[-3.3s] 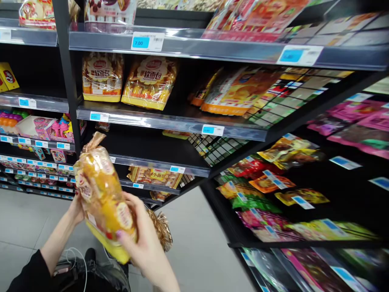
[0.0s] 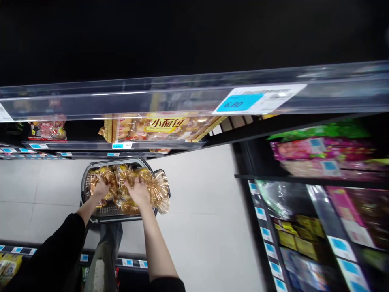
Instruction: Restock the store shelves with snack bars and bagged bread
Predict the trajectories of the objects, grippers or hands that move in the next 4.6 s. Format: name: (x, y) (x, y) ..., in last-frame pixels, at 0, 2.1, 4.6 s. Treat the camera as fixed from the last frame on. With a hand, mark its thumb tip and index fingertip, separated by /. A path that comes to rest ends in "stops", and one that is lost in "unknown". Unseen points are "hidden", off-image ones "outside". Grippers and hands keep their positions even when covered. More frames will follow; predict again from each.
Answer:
left hand: (112, 183)/(108, 180) (124, 183)/(112, 169) unknown
right hand: (131, 181)/(137, 180) (159, 194)/(161, 193) unknown

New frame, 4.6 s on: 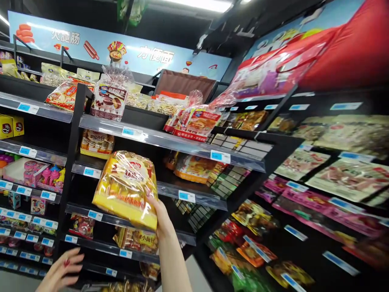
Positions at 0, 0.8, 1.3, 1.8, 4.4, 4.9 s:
yellow bag of soft bread: (127, 189) outside outside outside hidden hidden
yellow bag of soft bread: (97, 144) (97, 144) (97, 144) (97, 144) (97, 144) (101, 161)
right hand: (144, 194)/(140, 192) outside/(142, 282) unknown

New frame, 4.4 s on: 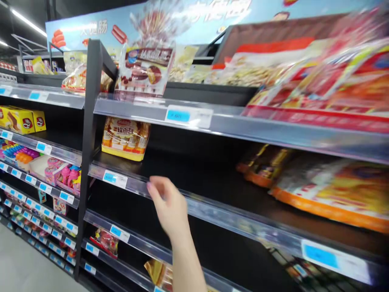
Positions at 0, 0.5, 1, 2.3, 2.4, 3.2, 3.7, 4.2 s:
yellow bag of soft bread: (125, 139) (122, 167) (112, 244) hidden hidden hidden hidden outside

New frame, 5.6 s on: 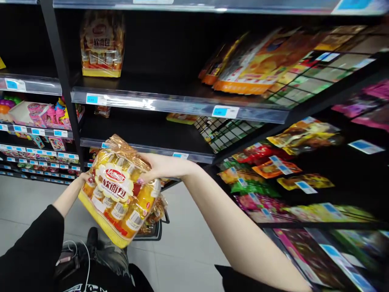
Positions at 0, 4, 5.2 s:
yellow bag of soft bread: (102, 45) (113, 128) (108, 149)
left hand: (97, 166)/(103, 170) (83, 149)/(83, 133) (77, 160)/(77, 144)

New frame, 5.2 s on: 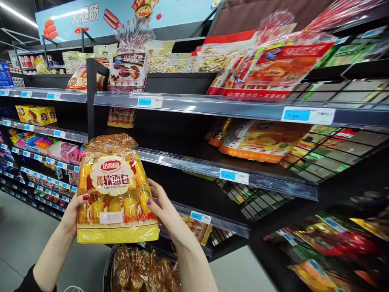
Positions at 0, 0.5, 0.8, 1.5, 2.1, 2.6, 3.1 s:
yellow bag of soft bread: (114, 193) (116, 194) (118, 193) (118, 206) (117, 196) (116, 212) (120, 215)
left hand: (91, 196)/(92, 182) (94, 186)/(101, 182) (99, 179)/(108, 178) (90, 197)/(98, 188) (104, 216)/(99, 197) (94, 204)/(95, 196) (96, 201)/(96, 192)
right hand: (147, 197)/(147, 181) (141, 195)/(136, 188) (139, 188)/(132, 189) (145, 215)/(148, 193) (91, 245)/(99, 217) (144, 213)/(141, 201) (144, 219)/(148, 206)

